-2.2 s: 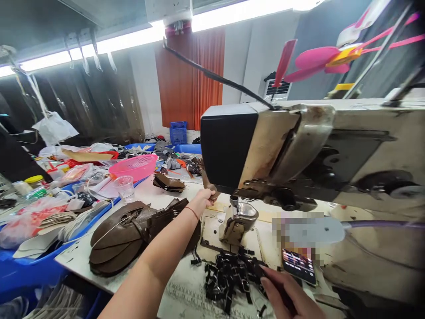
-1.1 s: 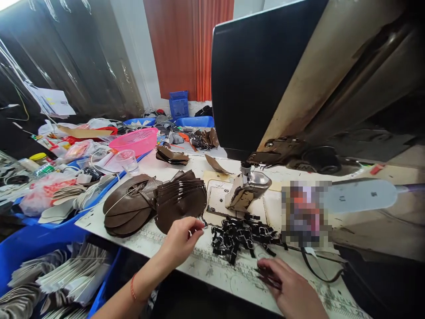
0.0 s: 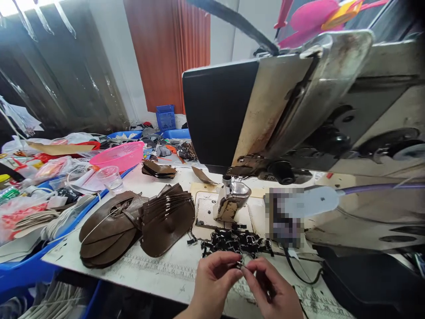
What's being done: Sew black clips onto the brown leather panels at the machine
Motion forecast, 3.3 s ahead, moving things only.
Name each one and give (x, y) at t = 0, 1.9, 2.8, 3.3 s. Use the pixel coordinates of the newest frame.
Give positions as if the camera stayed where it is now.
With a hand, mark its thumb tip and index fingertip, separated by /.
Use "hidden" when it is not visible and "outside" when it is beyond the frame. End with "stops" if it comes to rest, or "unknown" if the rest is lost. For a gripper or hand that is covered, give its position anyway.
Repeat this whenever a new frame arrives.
brown leather panel: (166, 228) (181, 255) (214, 282) (218, 280)
red-handled thread snips: (264, 284) hidden (267, 245) (262, 247)
black clip with metal buckle: (240, 264) hidden (239, 252) (236, 256)
left hand: (243, 268)/(240, 260) (190, 225)/(189, 229) (225, 252)/(224, 257) (233, 259)/(230, 256)

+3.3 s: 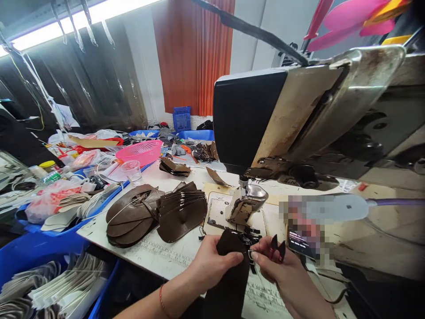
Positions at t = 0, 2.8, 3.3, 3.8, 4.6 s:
brown leather panel: (230, 273) (240, 227) (239, 265) (229, 259) (218, 252)
red-handled thread snips: (277, 251) (289, 225) (287, 262) (275, 268) (259, 276)
black clip with metal buckle: (249, 255) hidden (251, 245) hidden hidden
left hand: (245, 257)/(243, 255) (239, 224)/(240, 223) (237, 255)/(244, 258) unknown
right hand: (251, 250)/(258, 250) (278, 228)/(280, 219) (258, 251)/(259, 247) (239, 253)/(238, 257) (244, 266)/(238, 260)

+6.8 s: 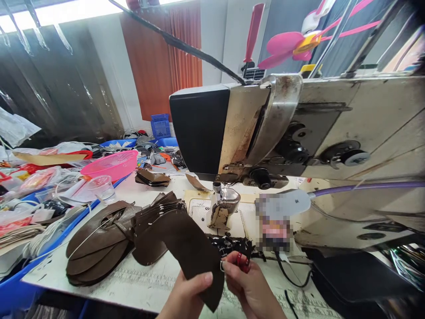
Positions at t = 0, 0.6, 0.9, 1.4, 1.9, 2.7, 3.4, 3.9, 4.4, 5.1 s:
brown leather panel: (186, 248) (185, 241) (186, 238) (191, 241) (190, 238) (204, 189) (210, 192) (210, 191) (211, 195) (210, 265)
red-handled thread snips: (244, 260) (254, 254) (259, 253) (250, 250) (249, 248) (238, 212) (242, 210) hidden hidden (246, 248)
black clip with metal buckle: (149, 222) (170, 201) (172, 200) (178, 199) (179, 197) hidden hidden hidden hidden hidden
black clip with metal buckle: (222, 264) (227, 256) (229, 258) (224, 257) (224, 258) (221, 193) (224, 192) (225, 190) (224, 191) hidden
left hand: (211, 268)/(215, 255) (210, 252)/(201, 241) (217, 253)/(207, 236) (219, 254)/(210, 240) (218, 254)/(210, 244) (220, 198)/(218, 190) (225, 190)/(225, 183) (226, 187)/(222, 182) (223, 193)/(220, 184) (215, 253)/(220, 248)
right hand: (221, 261)/(226, 268) (232, 252)/(234, 259) (233, 254)/(237, 259) (226, 251)/(231, 257) (225, 251)/(230, 258) (237, 205)/(223, 200) (233, 201)/(227, 193) unknown

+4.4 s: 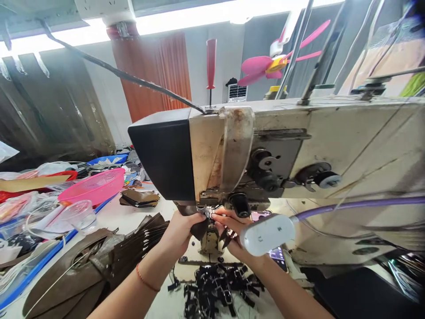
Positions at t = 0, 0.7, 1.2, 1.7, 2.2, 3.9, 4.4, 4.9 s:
brown leather panel: (195, 220) outside (193, 307) (158, 254) (156, 225) (163, 241) (167, 209) (174, 206)
red-handled thread snips: hidden (235, 284) (235, 274) (226, 281) (230, 269) (207, 270) (221, 269) (236, 308)
black clip with metal buckle: (209, 214) hidden hidden hidden hidden (190, 262) hidden hidden
left hand: (207, 217)/(205, 206) (197, 298)/(204, 289) (193, 277)/(198, 273) (190, 258)/(186, 244) (182, 233)/(178, 226) (178, 252)/(176, 238) (176, 209)/(175, 206) (186, 209)/(185, 209)

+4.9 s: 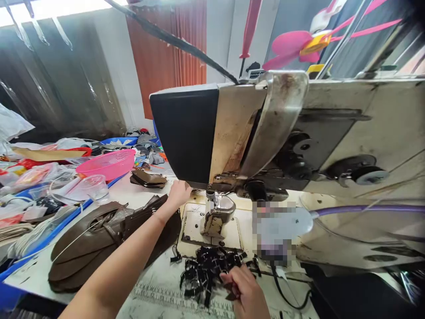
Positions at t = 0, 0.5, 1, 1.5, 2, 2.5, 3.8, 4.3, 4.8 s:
brown leather panel: (163, 232) (163, 232) (163, 232) (163, 232) (163, 232) (163, 232) (194, 311) stops
red-handled thread snips: (234, 287) (244, 307) (234, 311) (241, 318) (247, 294) (240, 290) (256, 277) (251, 272) (248, 271)
black clip with metal buckle: hidden hidden (181, 259) (213, 283) (212, 278) (209, 283) (225, 279) (219, 279) (219, 281)
left hand: (193, 194)/(193, 194) (178, 271)/(188, 262) (183, 263)/(188, 263) (213, 282)/(207, 284) (215, 282)/(209, 279) (208, 280)/(213, 280) (213, 279)/(210, 271) (213, 279)/(211, 266) (212, 283)/(209, 270)
right hand: (228, 275)/(231, 287) (234, 286)/(226, 288) (219, 289)/(211, 284) (218, 289)/(214, 289) (216, 282)/(217, 273) (211, 286)/(212, 285) (226, 274)/(230, 276) (222, 271)/(228, 278) (218, 272)/(227, 281)

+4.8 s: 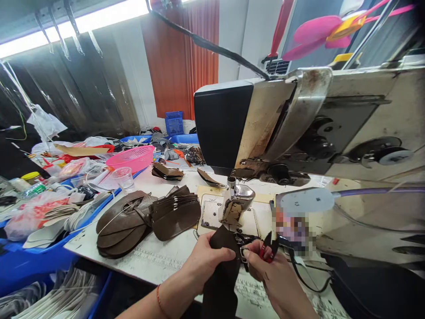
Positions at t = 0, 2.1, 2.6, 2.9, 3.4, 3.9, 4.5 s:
brown leather panel: (221, 273) (214, 242) (207, 223) (212, 222) (218, 218) (218, 215) (219, 206)
red-handled thread snips: (269, 248) hidden (246, 220) (251, 220) (260, 220) (257, 220) (257, 212)
black clip with metal buckle: (242, 254) (232, 218) (228, 196) (233, 197) (238, 195) (237, 194) (238, 187)
left hand: (236, 254)/(233, 245) (226, 217)/(223, 215) (220, 197)/(221, 195) (224, 197)/(225, 197) (233, 197)/(234, 193) (233, 196)/(234, 192) (236, 189)/(234, 184)

